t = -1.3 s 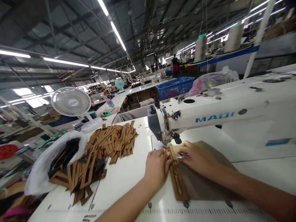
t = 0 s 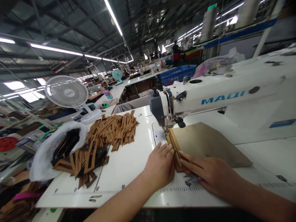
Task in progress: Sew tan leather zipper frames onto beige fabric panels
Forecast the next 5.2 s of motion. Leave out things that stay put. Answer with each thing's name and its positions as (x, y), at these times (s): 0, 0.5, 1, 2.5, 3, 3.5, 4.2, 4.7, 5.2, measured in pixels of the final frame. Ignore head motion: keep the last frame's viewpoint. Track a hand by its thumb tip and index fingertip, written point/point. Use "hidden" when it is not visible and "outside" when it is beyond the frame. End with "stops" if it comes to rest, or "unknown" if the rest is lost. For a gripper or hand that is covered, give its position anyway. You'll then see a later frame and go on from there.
beige fabric panel with tan zipper frame: (203, 146) (200, 138) (184, 133) (197, 132) (198, 129) (197, 130) (193, 128) (194, 125) (193, 124)
metal thread snips: hidden (198, 152) (185, 132) (178, 149) hidden hidden (179, 145) (176, 142) (176, 141)
left hand: (172, 164)/(176, 151) (174, 160)/(178, 153) (170, 134)/(169, 138) (172, 150)/(172, 140) (168, 145)/(171, 140) (170, 145)/(170, 144) (168, 142)/(170, 142) (168, 138)/(171, 140) (166, 138)/(169, 140)
right hand: (202, 171)/(180, 162) (193, 153)/(188, 156) (183, 134)/(179, 134) (182, 147)/(169, 137) unknown

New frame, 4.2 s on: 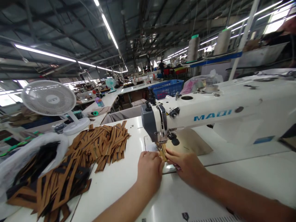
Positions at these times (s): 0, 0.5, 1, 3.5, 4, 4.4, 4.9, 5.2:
beige fabric panel with tan zipper frame: (187, 144) (188, 141) (187, 140) (204, 185) (203, 180) (200, 180) (196, 178) (195, 178)
metal thread snips: (173, 164) (170, 159) (170, 157) hidden hidden hidden hidden hidden
left hand: (162, 160)/(164, 161) (161, 155)/(164, 157) (160, 155)/(163, 157) (172, 170)/(168, 162) (172, 166)/(167, 163) (171, 167)/(166, 162) (169, 166)/(166, 158) (168, 165)/(166, 157)
right hand: (174, 161)/(163, 155) (172, 155)/(161, 152) (172, 153)/(162, 151) (167, 149)/(168, 150) (168, 148)/(167, 146) unknown

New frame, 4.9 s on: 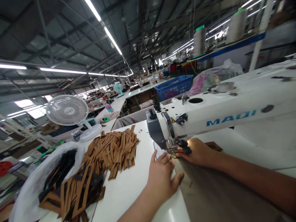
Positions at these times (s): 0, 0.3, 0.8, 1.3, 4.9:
beige fabric panel with tan zipper frame: (217, 191) (216, 190) (214, 186) outside outside
left hand: (183, 176)/(179, 165) (182, 174)/(179, 165) (184, 177)/(179, 164) (187, 215)/(188, 203) outside
right hand: (177, 151)/(181, 155) (178, 152)/(182, 156) (179, 152)/(183, 153) (224, 209)/(206, 200) unknown

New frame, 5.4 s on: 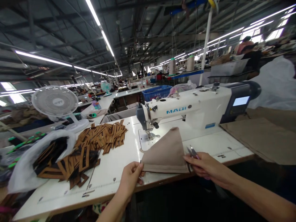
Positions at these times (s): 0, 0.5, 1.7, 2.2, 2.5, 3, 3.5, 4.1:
beige fabric panel with tan zipper frame: (166, 155) (167, 161) (175, 164) (181, 187) (184, 178) (179, 179) (176, 181) (173, 183)
metal thread snips: (193, 154) (201, 168) hidden (201, 169) (188, 167) (166, 162) (165, 169) (165, 158)
left hand: (145, 163)/(143, 171) (146, 168)/(144, 178) (150, 174)/(150, 176) (147, 173)/(151, 166) (149, 175)/(152, 166) (149, 172)/(150, 165) (152, 167)/(153, 162) (150, 162)/(152, 165)
right hand: (182, 154)/(193, 164) (187, 171)/(191, 181) unknown

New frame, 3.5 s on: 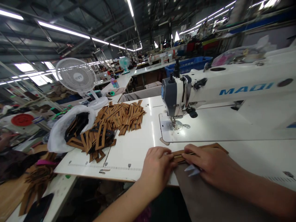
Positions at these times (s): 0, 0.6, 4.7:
beige fabric panel with tan zipper frame: (213, 194) (205, 193) (143, 142)
metal thread snips: (193, 170) (194, 156) hidden
left hand: (175, 164)/(176, 158) (171, 156)/(174, 159) (166, 154)/(167, 144)
right hand: (199, 162)/(184, 159) (192, 159)/(192, 161) unknown

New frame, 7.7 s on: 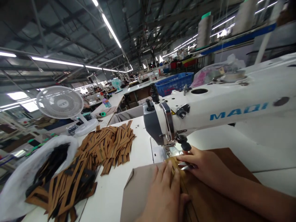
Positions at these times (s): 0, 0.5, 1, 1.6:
beige fabric panel with tan zipper frame: (146, 192) (146, 192) (143, 187) (143, 180)
brown suede panel: (220, 188) (217, 185) (215, 184) (209, 170)
left hand: (188, 197)/(181, 169) (194, 201)/(180, 167) (190, 197)/(179, 165) (180, 189)/(176, 168)

